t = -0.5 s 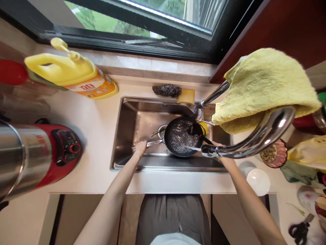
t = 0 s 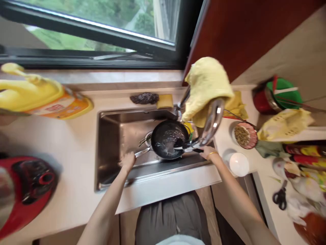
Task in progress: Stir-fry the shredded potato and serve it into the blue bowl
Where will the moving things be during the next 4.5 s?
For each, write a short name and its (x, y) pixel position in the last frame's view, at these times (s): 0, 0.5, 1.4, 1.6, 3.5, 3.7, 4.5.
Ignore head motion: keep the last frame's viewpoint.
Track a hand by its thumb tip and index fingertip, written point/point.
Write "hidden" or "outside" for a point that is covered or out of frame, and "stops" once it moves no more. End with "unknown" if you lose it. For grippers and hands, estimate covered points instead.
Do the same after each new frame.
black spatula with red band: (187, 147) (174, 158) hidden hidden (174, 164) (162, 157) (171, 143)
white paper towel: (294, 210) (294, 210) (295, 206) (321, 216) (186, 148) hidden hidden
left hand: (137, 157)/(135, 156) (175, 166)/(180, 169) unknown
right hand: (200, 155)/(197, 151) (174, 167)/(170, 165) (304, 211)/(302, 206) outside (195, 143)/(192, 143) unknown

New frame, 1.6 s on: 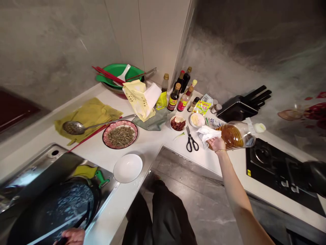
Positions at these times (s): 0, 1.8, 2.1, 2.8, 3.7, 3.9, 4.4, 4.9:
black frying pan with steel handle: (55, 212) (55, 212) (55, 212) (75, 207) (79, 204) (79, 204) (82, 201) (81, 201)
black spatula with red band: hidden outside outside (51, 229) (70, 204) (56, 219) (43, 240) (70, 210)
white paper towel: (208, 134) (46, 230) hidden hidden outside outside outside (44, 220)
right hand: (215, 134)/(211, 132) (43, 218)/(50, 215) unknown

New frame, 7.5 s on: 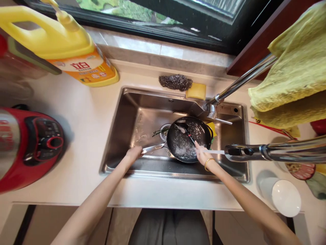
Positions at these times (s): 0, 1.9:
black spatula with red band: (190, 135) (209, 135)
white paper towel: (181, 128) (195, 127)
right hand: (195, 150)/(194, 142) (222, 145)/(214, 136)

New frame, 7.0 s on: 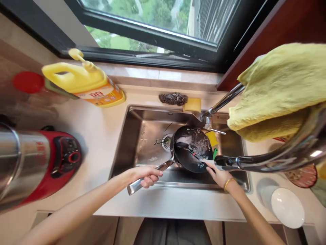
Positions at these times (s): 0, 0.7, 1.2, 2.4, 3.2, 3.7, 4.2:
black frying pan with steel handle: (193, 148) (177, 151) (170, 160) (202, 181) (198, 185) (185, 184) (155, 153)
black spatula with red band: (194, 154) (203, 159) (209, 133) (215, 141) (215, 147) (216, 152) (171, 198)
white paper towel: (184, 140) (188, 151) (191, 159) stops
left hand: (163, 176)/(156, 175) (129, 234)/(130, 224) outside outside outside outside outside
right hand: (207, 169)/(202, 164) (219, 177)/(213, 167) (221, 144)/(220, 140) (224, 148)/(222, 138) unknown

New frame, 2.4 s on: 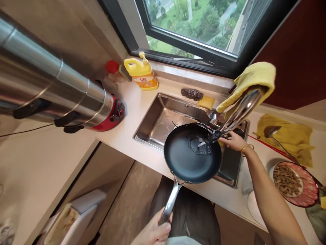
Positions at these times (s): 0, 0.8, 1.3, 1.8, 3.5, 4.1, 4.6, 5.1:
black frying pan with steel handle: (192, 153) (193, 156) (180, 142) (165, 118) hidden hidden hidden hidden
black spatula with red band: (214, 132) (212, 134) (210, 136) (169, 146) (71, 202) hidden hidden hidden
left hand: (170, 224)/(169, 222) (167, 229)/(168, 226) (157, 200)/(151, 199) (147, 174)/(149, 173) unknown

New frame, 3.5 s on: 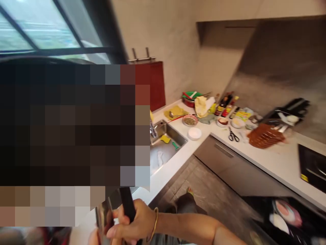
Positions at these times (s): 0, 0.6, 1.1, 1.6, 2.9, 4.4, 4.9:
black spatula with red band: (125, 194) (246, 170) outside outside outside outside outside
right hand: (109, 236)/(128, 224) (253, 204)/(252, 212) outside outside outside outside unknown

